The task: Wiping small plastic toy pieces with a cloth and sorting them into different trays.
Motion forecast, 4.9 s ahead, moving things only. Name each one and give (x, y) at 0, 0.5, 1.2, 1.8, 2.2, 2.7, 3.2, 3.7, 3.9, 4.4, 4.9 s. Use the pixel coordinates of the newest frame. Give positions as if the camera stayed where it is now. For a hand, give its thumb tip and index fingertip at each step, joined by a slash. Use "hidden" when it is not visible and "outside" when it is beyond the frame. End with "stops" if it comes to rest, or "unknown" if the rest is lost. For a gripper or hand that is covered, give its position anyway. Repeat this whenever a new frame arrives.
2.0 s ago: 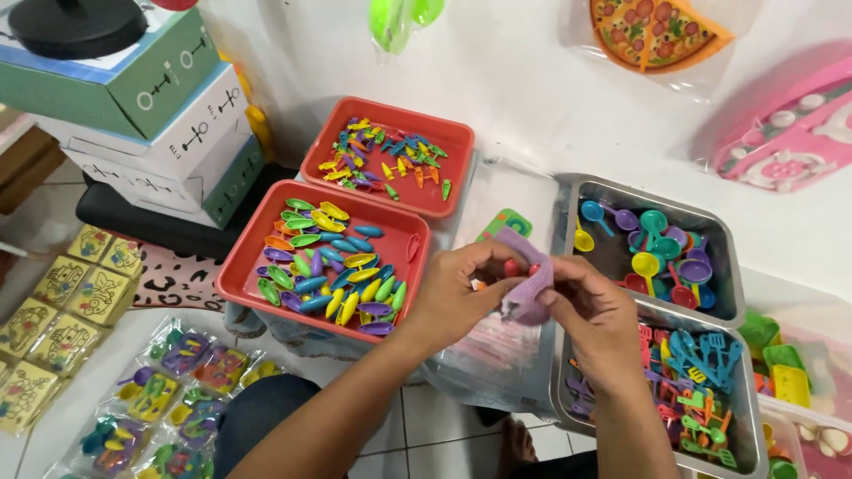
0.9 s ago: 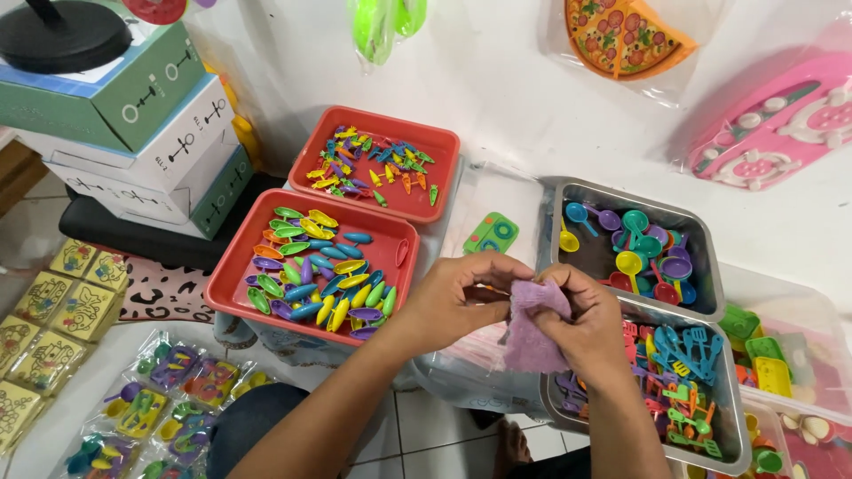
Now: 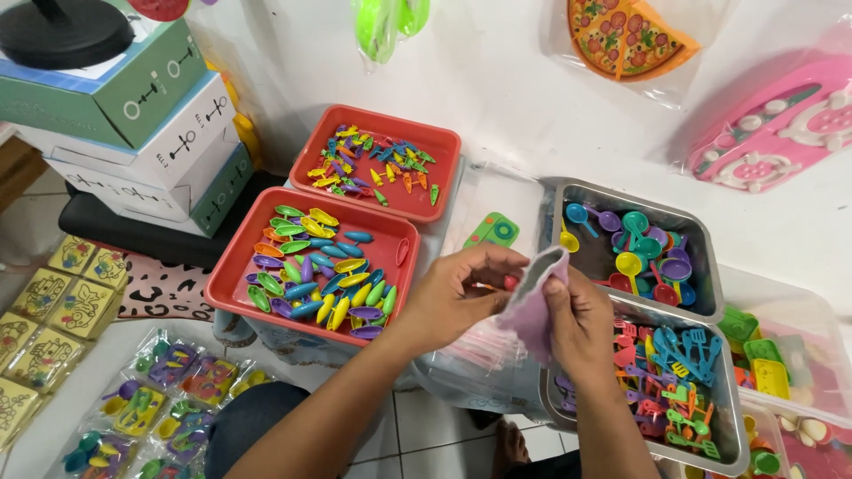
purple cloth: (535, 303) (534, 309) (571, 283) (530, 299) (543, 276) (533, 263) (543, 279) (542, 279) (547, 278) (582, 253) (596, 263)
red plastic toy piece: (511, 282) (514, 269) (518, 251) (500, 237) (529, 262) (539, 258) (550, 267) (544, 272) (539, 272) (501, 253) (480, 295)
left hand: (517, 300)/(522, 263) (517, 305)/(524, 272) (506, 276)/(503, 255) (494, 263)/(488, 241) (514, 286)/(513, 267) (513, 289)/(518, 269) (530, 301)/(522, 262) (529, 307)/(523, 259) (536, 308)/(526, 259) (500, 275)/(491, 239) (488, 307)/(486, 275)
right hand: (553, 282)/(538, 301) (520, 304)/(535, 307) (595, 277)/(578, 270) (622, 261)/(527, 236) (573, 263)/(554, 238) (535, 297)/(556, 248) (529, 286)/(568, 258) (526, 288)/(563, 247) (548, 274)/(561, 250) (649, 251)/(637, 237) (611, 271)/(642, 240)

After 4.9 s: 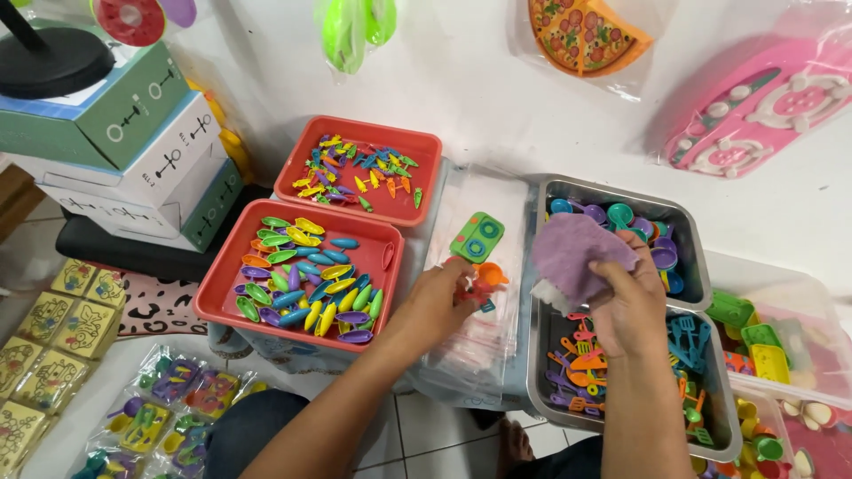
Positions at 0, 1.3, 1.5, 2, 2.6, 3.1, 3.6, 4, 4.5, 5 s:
purple cloth: (578, 258) (502, 284) (513, 285) (510, 307) (481, 298) (491, 322) (485, 320) (492, 324) (527, 173) (522, 189)
red plastic toy piece: (466, 295) hidden hidden hidden hidden hidden hidden hidden (406, 293) (406, 293)
left hand: (473, 307)/(471, 275) (480, 265)/(484, 248) (486, 285)/(478, 269) (482, 288)/(472, 269) (472, 272)/(476, 284) (484, 279)/(486, 316) (483, 287)/(488, 270) (483, 298)/(481, 282) (436, 269)/(434, 265) (433, 274)/(434, 265)
right hand: (592, 265)/(622, 233) (514, 291)/(517, 269) (526, 300)/(529, 268) (539, 292)/(547, 264) (513, 285)/(521, 277) (512, 287)/(520, 281) (512, 304)/(532, 312) (526, 297)/(529, 286) (563, 147)/(566, 143) (464, 318)/(454, 285)

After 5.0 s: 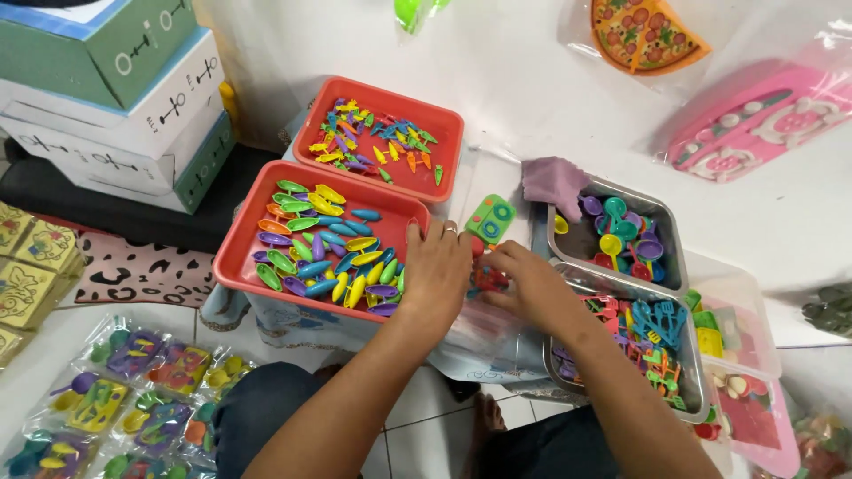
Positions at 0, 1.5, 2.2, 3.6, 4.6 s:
clear plastic bag: hidden hidden hidden (474, 299) (478, 329)
left hand: (461, 253)/(461, 245) (449, 266)/(461, 251) (458, 266)/(462, 245) (467, 274)/(482, 256) (454, 289)/(462, 264)
right hand: (487, 298)/(479, 266) (505, 236)/(511, 225) (538, 126)/(535, 99) (497, 287)/(493, 285) (497, 255)/(485, 235)

